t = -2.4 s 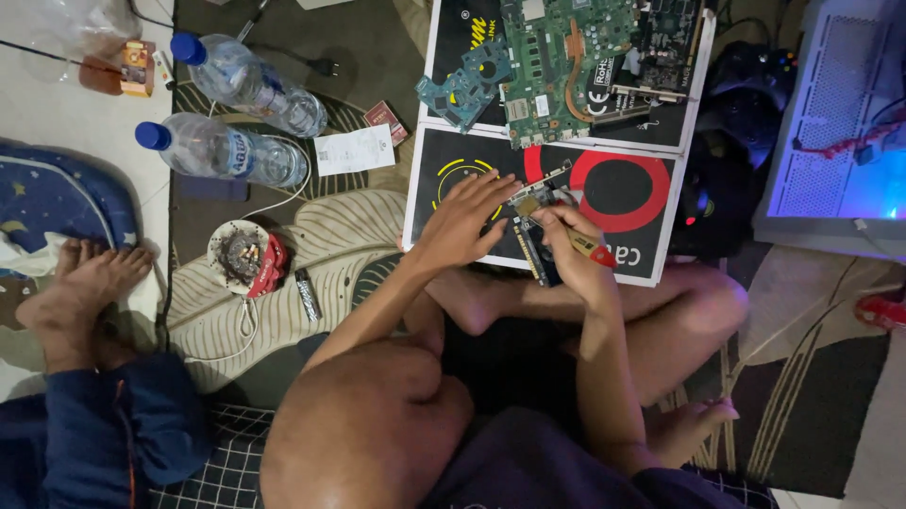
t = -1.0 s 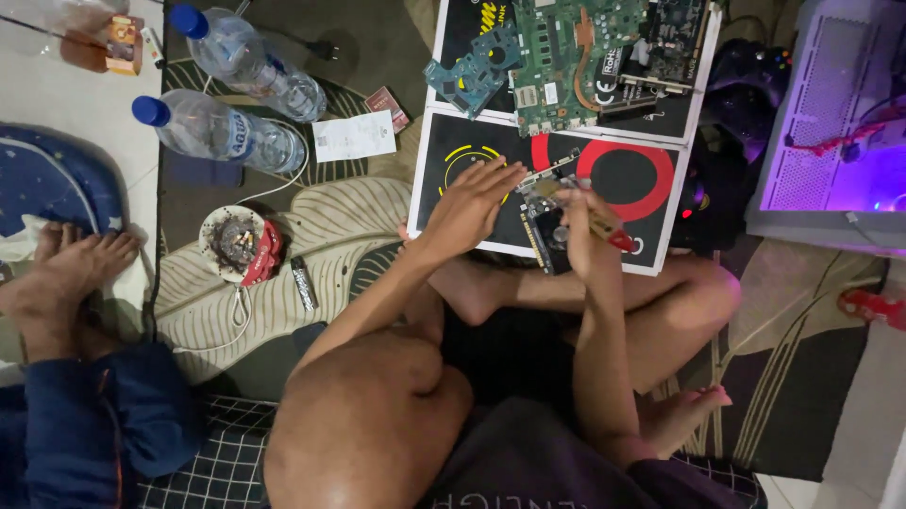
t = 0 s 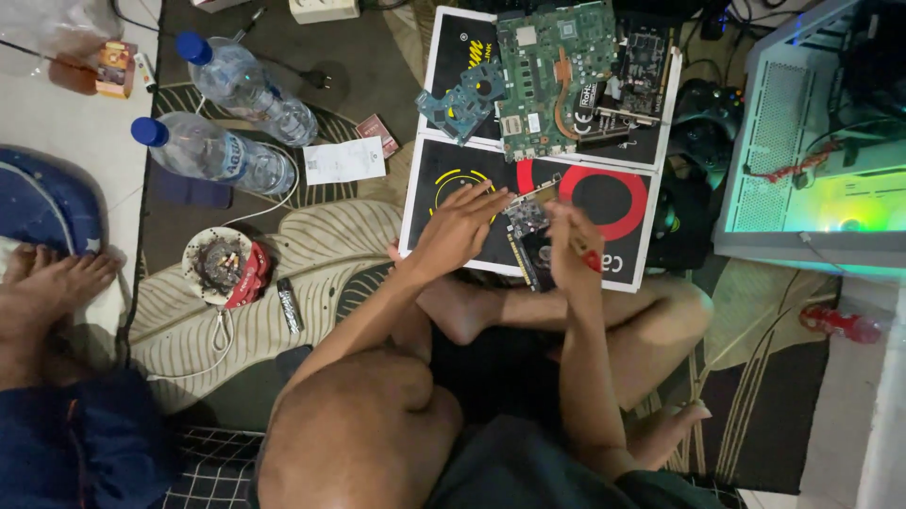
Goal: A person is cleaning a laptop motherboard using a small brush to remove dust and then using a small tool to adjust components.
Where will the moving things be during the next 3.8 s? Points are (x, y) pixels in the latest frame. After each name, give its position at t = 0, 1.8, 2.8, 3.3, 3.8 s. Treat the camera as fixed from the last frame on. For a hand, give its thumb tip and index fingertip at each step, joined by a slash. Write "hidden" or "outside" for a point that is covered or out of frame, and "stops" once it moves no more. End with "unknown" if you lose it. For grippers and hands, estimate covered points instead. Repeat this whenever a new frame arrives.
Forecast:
small wooden paintbrush with red handle tip: (576, 238) (545, 236) (534, 239) (564, 233) (544, 241)
right hand: (557, 205)/(547, 200) (516, 228)/(506, 219) (507, 231)/(502, 224) (537, 214)/(530, 207) (520, 221)/(511, 216)

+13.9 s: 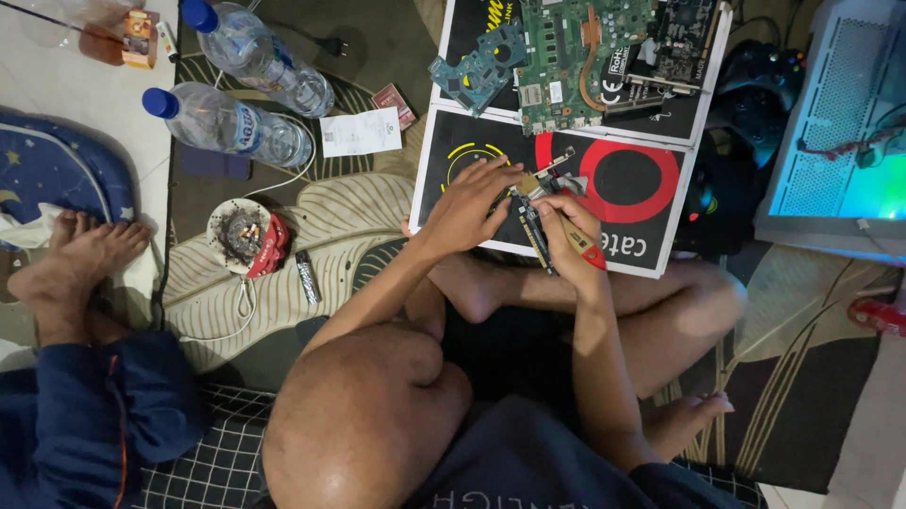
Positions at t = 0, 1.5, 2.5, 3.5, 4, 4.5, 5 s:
small wooden paintbrush with red handle tip: (562, 222) (567, 220) (572, 224) (581, 220) (576, 222) (558, 222) (585, 219)
right hand: (543, 204)/(531, 204) (557, 191)/(541, 197) (539, 205)/(536, 200) (552, 194)/(542, 195) (546, 205)/(535, 202) (545, 196)/(533, 195) (564, 190)/(552, 186)

